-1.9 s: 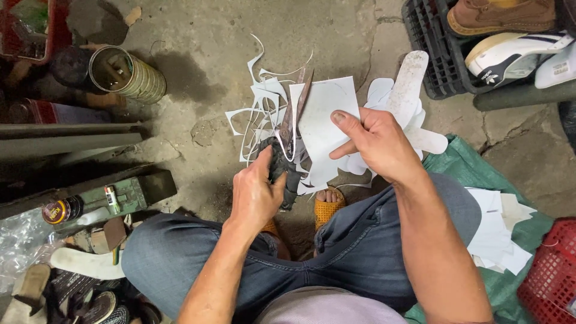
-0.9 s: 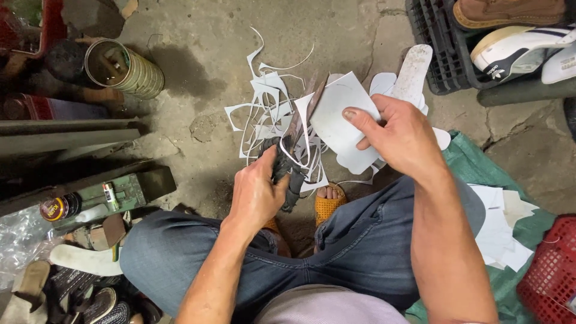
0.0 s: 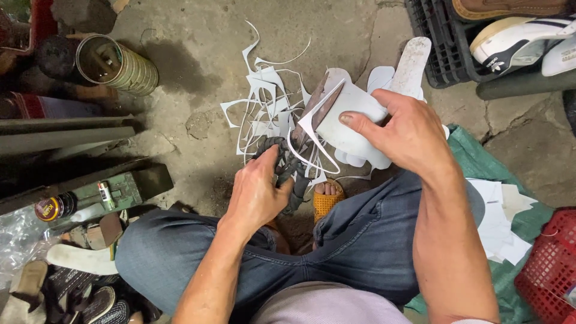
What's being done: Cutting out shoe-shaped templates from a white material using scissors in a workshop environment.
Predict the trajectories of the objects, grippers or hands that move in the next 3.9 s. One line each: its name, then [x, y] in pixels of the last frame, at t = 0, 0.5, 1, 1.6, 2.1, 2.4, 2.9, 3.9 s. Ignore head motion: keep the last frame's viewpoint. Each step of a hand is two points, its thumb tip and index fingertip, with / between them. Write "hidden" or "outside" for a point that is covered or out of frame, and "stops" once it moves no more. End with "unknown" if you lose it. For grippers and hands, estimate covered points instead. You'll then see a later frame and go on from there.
large scissors with black wrapped handles: [295, 141] [295, 146] [298, 148] [297, 147] [271, 136] [277, 141] [285, 130] [284, 132]
white insole-shaped sheet: [353, 121] [356, 122] [356, 126] [353, 129] [312, 63] [348, 61] [394, 83] [399, 83]
left hand: [285, 182]/[278, 150] [284, 184]/[280, 153] [283, 186]/[280, 155] [279, 185]/[278, 155] [290, 166]/[290, 150] [291, 179]/[303, 160] [287, 169]/[277, 138] [286, 170]/[276, 135]
right hand: [349, 116]/[371, 123] [352, 117]/[372, 122] [349, 124]/[370, 124] [345, 127]/[368, 126] [310, 121]/[310, 120] [335, 90]/[313, 100] [328, 105]/[325, 116] [327, 109]/[319, 115]

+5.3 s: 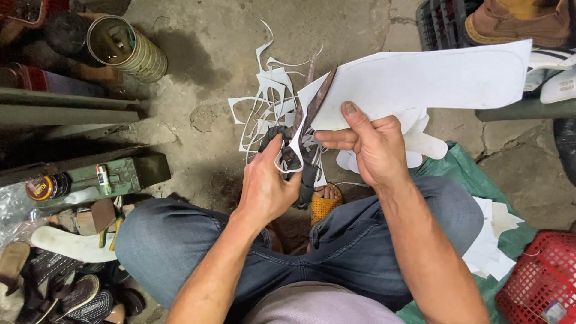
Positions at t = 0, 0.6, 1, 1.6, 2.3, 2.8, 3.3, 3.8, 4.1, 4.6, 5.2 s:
white insole-shaped sheet: [419, 81] [432, 62] [423, 56] [422, 54] [422, 64] [402, 72] [407, 72] [390, 74] [383, 80] [373, 88] [370, 92]
left hand: [300, 171]/[287, 137] [293, 173]/[290, 147] [299, 176]/[291, 147] [294, 179]/[290, 148] [292, 177]/[290, 149] [291, 181]/[286, 150] [290, 181]/[295, 152] stops
right hand: [346, 111]/[340, 122] [357, 107]/[351, 117] [358, 109]/[357, 117] [352, 113]/[358, 129] [404, 82]/[392, 111] [385, 88]/[382, 120] [386, 85]/[383, 116] [366, 96]/[369, 124] [382, 86]/[379, 113] [378, 88]/[380, 119] [374, 90]/[376, 119]

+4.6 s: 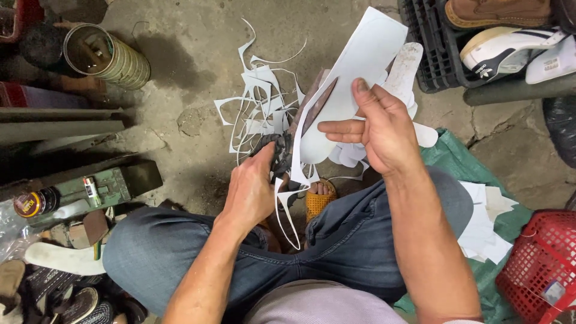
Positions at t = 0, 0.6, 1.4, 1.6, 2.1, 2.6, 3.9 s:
white insole-shaped sheet: [353, 79] [350, 84] [349, 92] [341, 96] [340, 97] [333, 94] [325, 107]
right hand: [358, 79]/[363, 110] [353, 81]/[358, 112] [368, 75]/[368, 100] [356, 80]/[360, 106] [355, 80]/[354, 104] [341, 88]/[344, 112] [335, 92]/[330, 109]

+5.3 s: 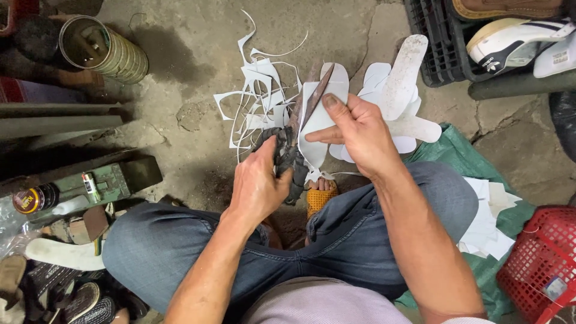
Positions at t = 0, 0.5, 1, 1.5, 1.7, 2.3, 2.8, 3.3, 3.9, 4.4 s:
large scissors with black wrapped handles: [292, 132] [295, 133] [297, 134] [301, 134] [301, 134] [302, 135] [302, 135] [304, 138] stops
white insole-shaped sheet: [322, 115] [328, 118] [340, 117] [342, 124] [343, 124] [347, 114] [348, 112] [354, 109] [352, 114] [388, 101]
left hand: [284, 173]/[278, 141] [283, 172]/[277, 142] [282, 173]/[278, 145] [287, 177]/[281, 146] [287, 178]/[282, 148] [282, 178]/[281, 149] [285, 177]/[282, 146] [285, 177]/[283, 148] [288, 179]/[285, 148] [284, 181]/[285, 153]
right hand: [328, 95]/[321, 107] [332, 98]/[323, 105] [330, 94]/[333, 110] [322, 112]/[345, 99] [322, 112]/[347, 98] [330, 115]/[349, 96] [328, 121]/[341, 117] [340, 119]/[354, 114] [333, 123]/[347, 121] [342, 129]/[356, 79]

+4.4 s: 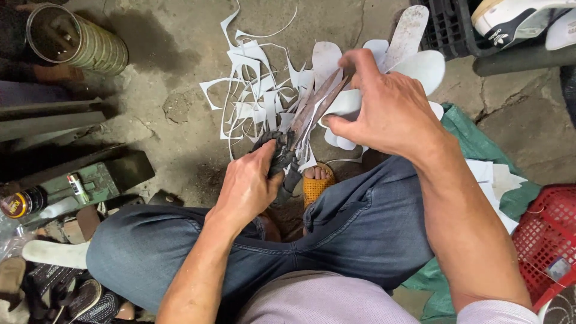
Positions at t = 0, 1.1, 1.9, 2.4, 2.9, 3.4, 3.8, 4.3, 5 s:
large scissors with black wrapped handles: [296, 132] [262, 119] [253, 130] [231, 125] [279, 125] [274, 124] [280, 133] [288, 128] [285, 128]
white insole-shaped sheet: [383, 88] [361, 107] [299, 131] outside [463, 33] [443, 80] [453, 75] [448, 78] [450, 82]
left hand: [275, 176]/[274, 147] [275, 152]/[273, 136] [282, 152]/[272, 140] [253, 135]/[252, 127] [280, 160]/[274, 137] [287, 161]/[283, 125] [301, 181]/[292, 146] [289, 175]/[278, 142] [285, 174]/[274, 139]
right hand: [332, 121]/[346, 63] [357, 54]/[363, 77] [329, 70]/[325, 54] [408, 33]/[425, 27] [355, 69]/[356, 54] [343, 86]/[320, 76] [353, 83]/[326, 74] [353, 99]/[331, 94] [343, 107]/[326, 102]

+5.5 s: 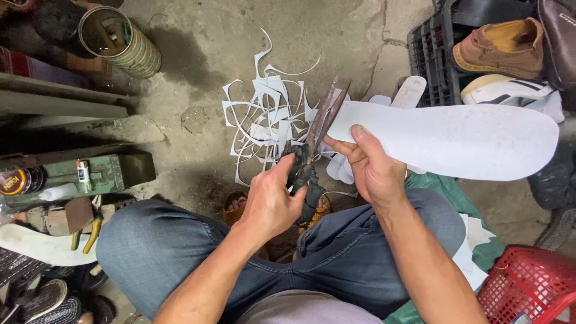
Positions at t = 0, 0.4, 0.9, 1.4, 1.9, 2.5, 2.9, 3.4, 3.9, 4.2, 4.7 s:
large scissors with black wrapped handles: [310, 148] [270, 137] [204, 156] [165, 184] [92, 293] [194, 160] [182, 151] [231, 175] [273, 197] [266, 194] [256, 192]
white insole-shaped sheet: [441, 140] [483, 106] [355, 121] stops
left hand: [303, 191]/[300, 162] [265, 185]/[261, 147] [205, 188]/[192, 171] [173, 217]/[175, 211] [120, 312]/[120, 300] [194, 184]/[174, 158] [185, 175]/[166, 151] [232, 185]/[238, 175] [277, 221]/[276, 213] [265, 210]/[259, 206] [252, 208]/[243, 201]
right hand: [360, 140]/[347, 129] [390, 122]/[402, 106] [448, 181]/[453, 172] [406, 263]/[394, 250] [359, 238]/[361, 232] [381, 202]/[383, 211] [360, 159]/[358, 165] [403, 192]/[398, 201] [363, 259]/[357, 256] [412, 246]/[406, 241] [444, 242]/[470, 241]

